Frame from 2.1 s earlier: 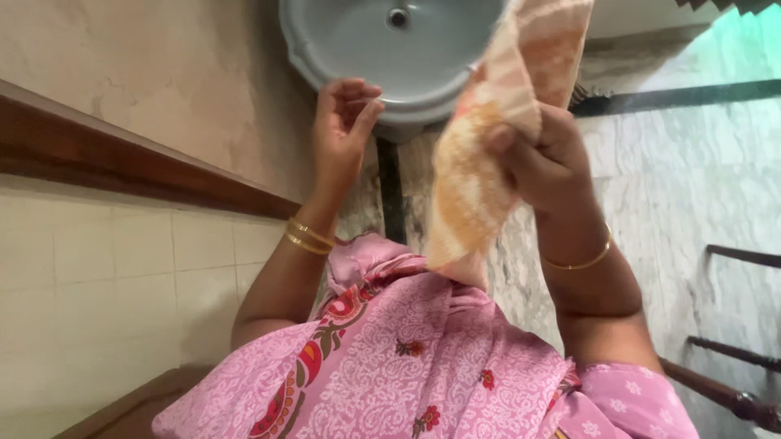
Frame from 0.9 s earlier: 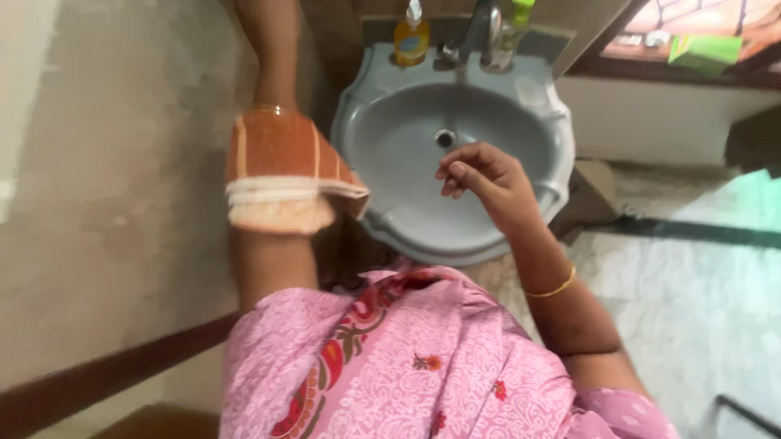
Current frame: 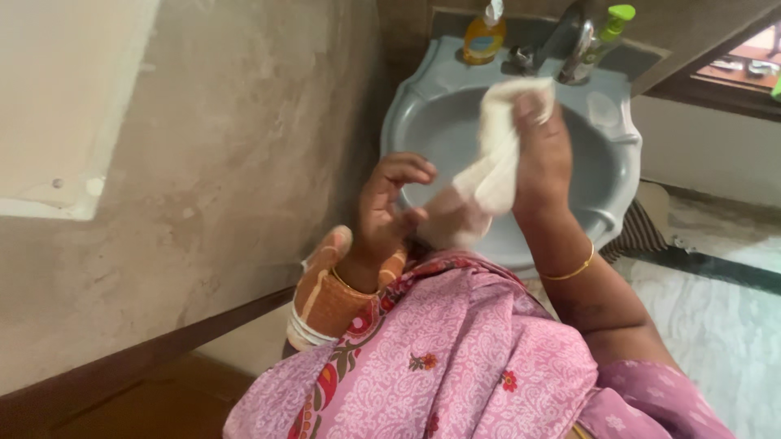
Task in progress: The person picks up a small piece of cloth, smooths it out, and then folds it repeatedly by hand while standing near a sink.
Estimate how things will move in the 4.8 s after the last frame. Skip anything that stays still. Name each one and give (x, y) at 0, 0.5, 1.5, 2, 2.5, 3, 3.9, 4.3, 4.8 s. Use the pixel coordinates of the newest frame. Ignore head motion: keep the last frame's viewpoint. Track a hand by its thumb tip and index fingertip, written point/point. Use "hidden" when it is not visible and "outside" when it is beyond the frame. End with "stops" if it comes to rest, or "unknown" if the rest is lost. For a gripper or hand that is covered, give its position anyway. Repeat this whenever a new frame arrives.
orange patterned towel: (325, 302) (340, 285) (324, 285) (327, 278) (344, 268) (346, 274) (346, 276) (337, 277) (351, 263)
small cream cloth: (491, 165) (453, 130) (510, 149) (517, 143) (461, 223) (468, 219) (487, 192) (495, 162) (477, 154)
left hand: (429, 216)/(429, 175) (477, 177)/(456, 139) (368, 118)/(363, 96) (358, 113)/(365, 96) (417, 112)/(423, 111) (490, 179)/(501, 155) (479, 179)/(503, 147) (448, 150)/(459, 105) (484, 115)/(498, 94)
right hand: (521, 106)/(504, 96) (505, 172)/(530, 89) (680, 102)/(691, 92) (685, 109)/(707, 103) (526, 271)/(505, 272) (517, 186)/(524, 171) (514, 163)/(531, 151) (552, 140)/(575, 129) (491, 161)/(493, 150)

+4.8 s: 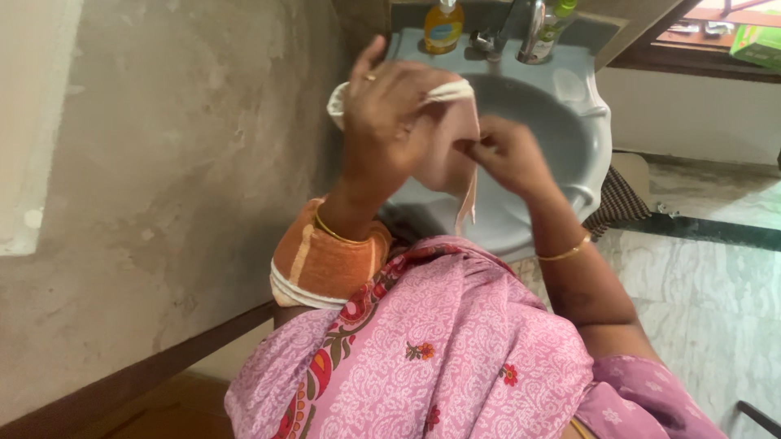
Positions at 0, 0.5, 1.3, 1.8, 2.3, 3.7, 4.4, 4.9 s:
orange patterned towel: (326, 262) (303, 280) (317, 279) (315, 275) (333, 261) (327, 264) (318, 271) (317, 272)
small cream cloth: (445, 140) (382, 115) (478, 124) (540, 143) (535, 169) (475, 139) (467, 143) (459, 121)
left hand: (443, 99)/(452, 76) (250, 89)/(239, 83) (303, 110)/(299, 108) (366, 109)/(349, 86) (497, 142)/(510, 103) (459, 114)/(465, 91) (437, 121)/(438, 96) (405, 99)/(398, 79)
right hand: (463, 146)/(464, 135) (531, 130)/(526, 119) (680, 59)/(673, 59) (687, 66)/(684, 69) (530, 115)/(548, 95) (480, 118)/(501, 105) (492, 123)/(517, 105) (536, 92)/(551, 82)

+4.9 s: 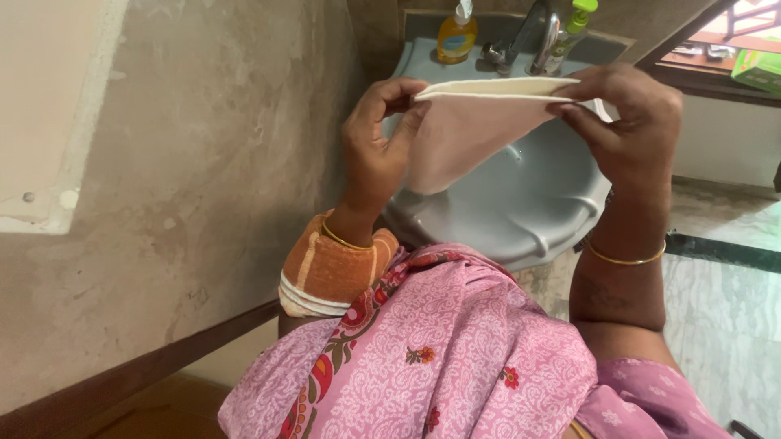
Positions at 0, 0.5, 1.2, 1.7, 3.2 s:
small cream cloth: (476, 128) (501, 127) (512, 143) (527, 120) (533, 117)
left hand: (424, 105)/(419, 85) (469, 110)/(476, 83) (466, 149)/(457, 137) (461, 153)/(453, 141) (438, 141)/(432, 131)
right hand: (551, 103)/(566, 94) (550, 92)/(560, 69) (552, 89)/(558, 67) (596, 64)/(599, 39) (628, 41)/(628, 29)

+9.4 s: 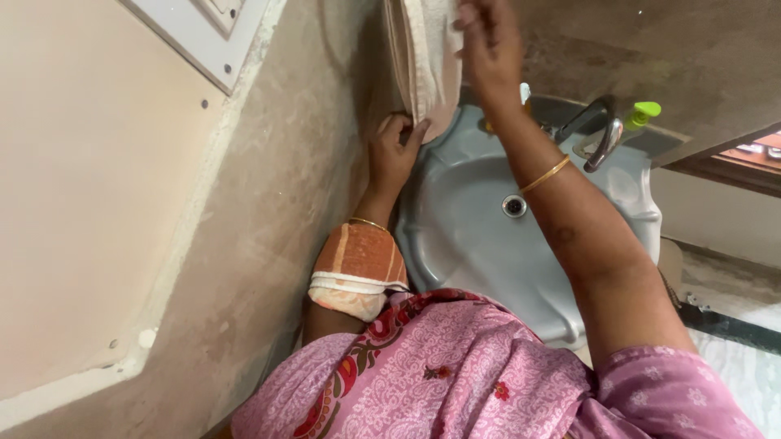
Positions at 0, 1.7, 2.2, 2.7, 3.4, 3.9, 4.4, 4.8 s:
orange patterned towel: (356, 267) (351, 233) (351, 232) (352, 234) (358, 263) (360, 260) (362, 262) (361, 280)
small cream cloth: (427, 61) (429, 38) (433, 27) (422, 44) (417, 52) (420, 51) (416, 54) (430, 73)
left hand: (426, 124)/(412, 126) (419, 27)/outside (391, 19)/(382, 1) (391, 47)/(368, 16) (389, 114)/(387, 104) (417, 117)/(401, 125) (420, 119)/(402, 120) (426, 141)/(425, 151)

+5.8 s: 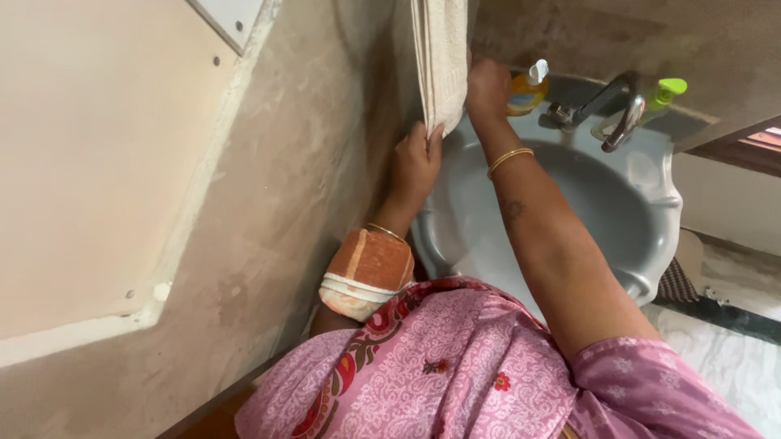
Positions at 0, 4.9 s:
orange patterned towel: (367, 271) (360, 207)
small cream cloth: (442, 61) (442, 12)
left hand: (441, 130)/(429, 137) outside

